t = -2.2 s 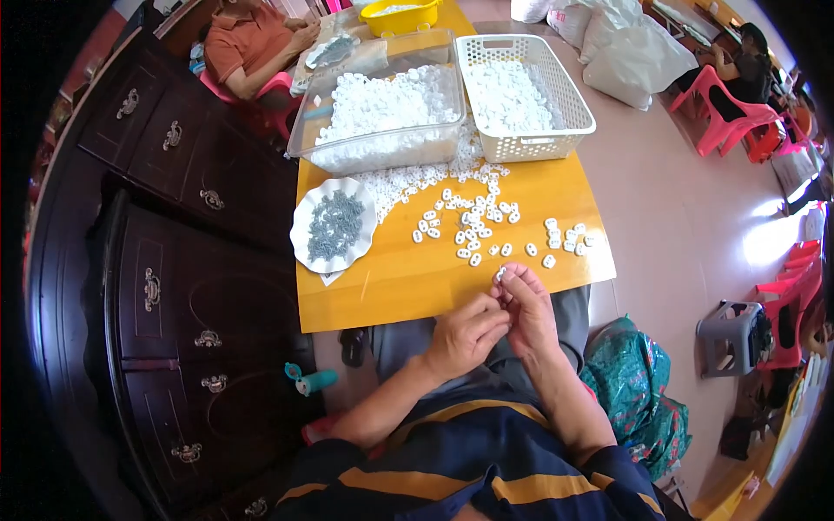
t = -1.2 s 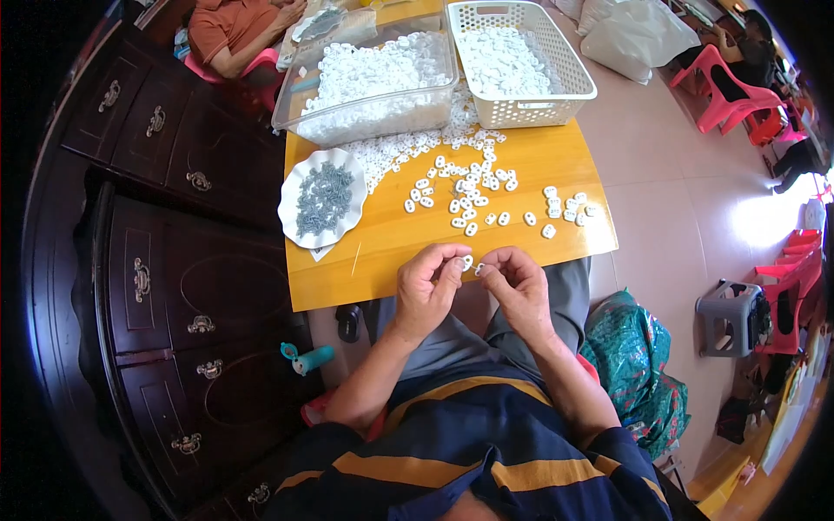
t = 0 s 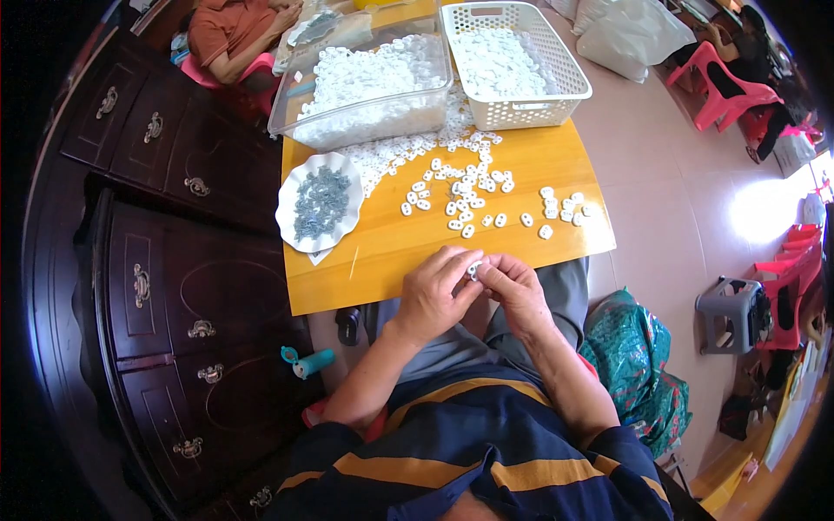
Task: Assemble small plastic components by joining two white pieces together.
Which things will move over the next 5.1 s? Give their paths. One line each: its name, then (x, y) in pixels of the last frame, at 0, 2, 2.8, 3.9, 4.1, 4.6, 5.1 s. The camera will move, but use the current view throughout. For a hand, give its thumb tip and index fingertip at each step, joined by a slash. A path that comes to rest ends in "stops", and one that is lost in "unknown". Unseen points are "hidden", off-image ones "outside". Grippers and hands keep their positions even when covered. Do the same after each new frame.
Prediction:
white oval two-hole plastic shell: (473, 270) (558, 234) (551, 224) hidden hidden hidden hidden
small white plastic insert: (487, 220) (487, 220) (487, 220) hidden hidden (483, 282) (492, 294)
left hand: (480, 282)/(479, 252) (443, 219)/(445, 198) (441, 218)/(445, 200) (458, 290)/(451, 271) (456, 292)/(453, 283) (457, 279)/(459, 279) (481, 295)/(483, 289)
right hand: (484, 265)/(475, 269) (567, 229)/(571, 233) (547, 228)/(555, 223) (487, 220)/(496, 218) (483, 229)/(492, 226) (486, 285)/(489, 280) (492, 298)/(491, 292)

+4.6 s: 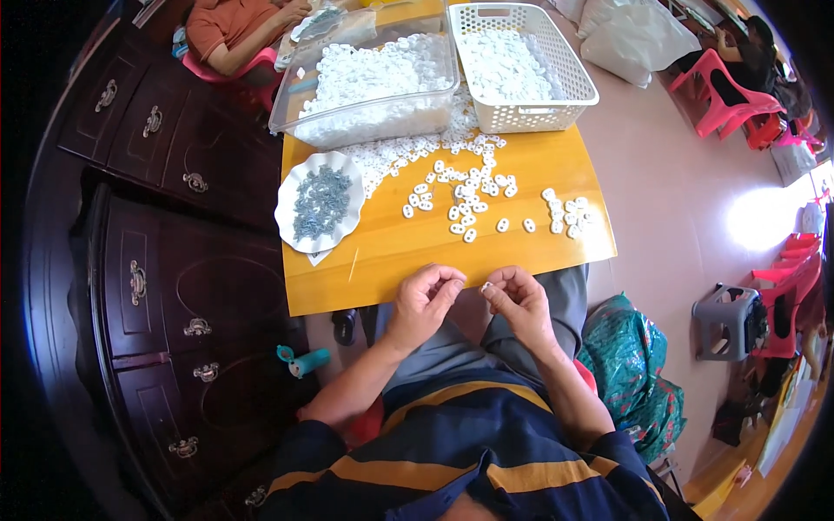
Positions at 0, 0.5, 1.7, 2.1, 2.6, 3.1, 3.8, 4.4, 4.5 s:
small white plastic insert: (485, 287) (489, 300) (496, 306) (496, 306) (497, 306) (498, 305) (498, 305) (516, 290) (517, 289)
left hand: (458, 283)/(459, 283) (481, 300)/(484, 294) (487, 301)/(490, 290) (487, 303)/(491, 291) (492, 303)/(495, 292) (492, 300)/(494, 287) (493, 301)/(499, 290) (493, 275)/(496, 257) (494, 272)/(498, 254)
right hand: (487, 289)/(489, 285) (492, 303)/(492, 296) (499, 308)/(499, 302) (499, 308)/(499, 302) (500, 308)/(500, 303) (501, 307)/(501, 302) (501, 307)/(502, 303) (521, 292)/(520, 282) (522, 291)/(521, 282)

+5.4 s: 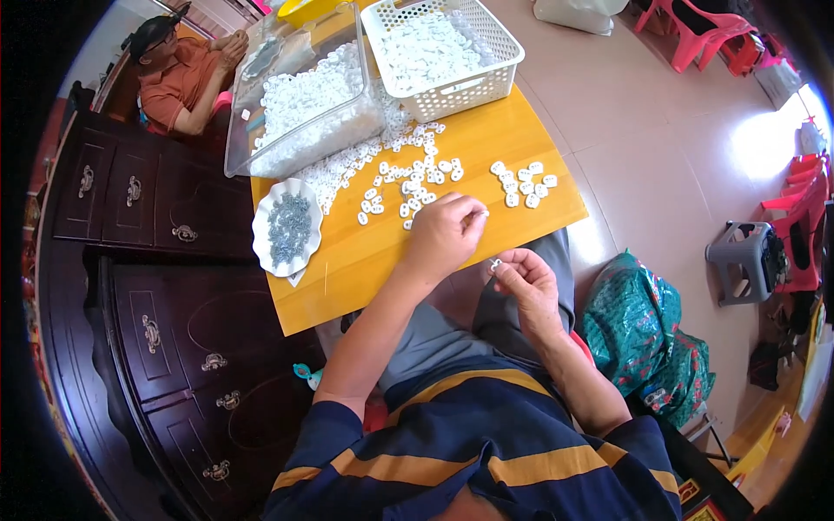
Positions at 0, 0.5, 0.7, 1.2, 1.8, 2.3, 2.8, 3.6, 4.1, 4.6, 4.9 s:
small white plastic insert: (495, 264) (510, 249) (504, 250) (473, 252) (466, 267) (473, 258) (474, 251) (461, 266) (460, 268) (459, 271) hidden
white oval two-hole plastic shell: (483, 211) (482, 244) (481, 258) (478, 293) (443, 261) (446, 265) (476, 289) (440, 263) (448, 267) stops
left hand: (482, 215)/(480, 210) (515, 300)/(517, 294) (512, 303)/(514, 295) (480, 297)/(482, 283) (445, 272)/(444, 250) (448, 274)/(450, 258) (476, 295)/(479, 281) (442, 272)/(443, 254) (449, 278)/(451, 255) (457, 281)/(460, 255) (462, 279)/(459, 250)
right hand: (500, 265)/(499, 257) (516, 250)/(514, 243) (507, 251)/(506, 243) (480, 255)/(478, 244) (470, 268)/(467, 261) (477, 261)/(475, 252) (481, 250)/(479, 241) (467, 267)/(465, 259) (466, 268)/(463, 264) (465, 269)/(458, 269) (466, 260)/(456, 269)

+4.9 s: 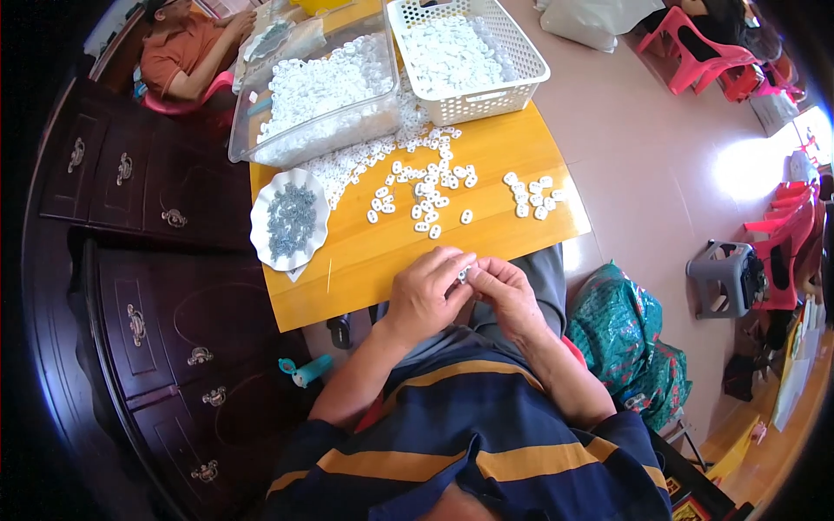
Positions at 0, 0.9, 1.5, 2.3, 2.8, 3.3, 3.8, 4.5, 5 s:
white oval two-hole plastic shell: (463, 274) (468, 272) (500, 230) (498, 227) (499, 227) (500, 227) hidden hidden hidden
bunch of white oval plastic pieces: (438, 185) (438, 185) (438, 185) (447, 182) (452, 191) (453, 219) stops
left hand: (472, 283)/(472, 255) (473, 277)/(477, 254) (434, 187)/(434, 160) (468, 158)/(458, 130) (478, 195)/(456, 153) (474, 237)/(465, 195) (424, 231)/(422, 201) (405, 221)/(413, 200) (398, 232)/(403, 207)
right hand: (476, 265)/(465, 273) (480, 263)/(469, 275) (508, 225)/(512, 229) (505, 223)/(511, 228) (507, 223)/(511, 228) (507, 223)/(513, 227) (518, 219)/(526, 221) (478, 244)/(479, 233) (482, 214)/(485, 204)

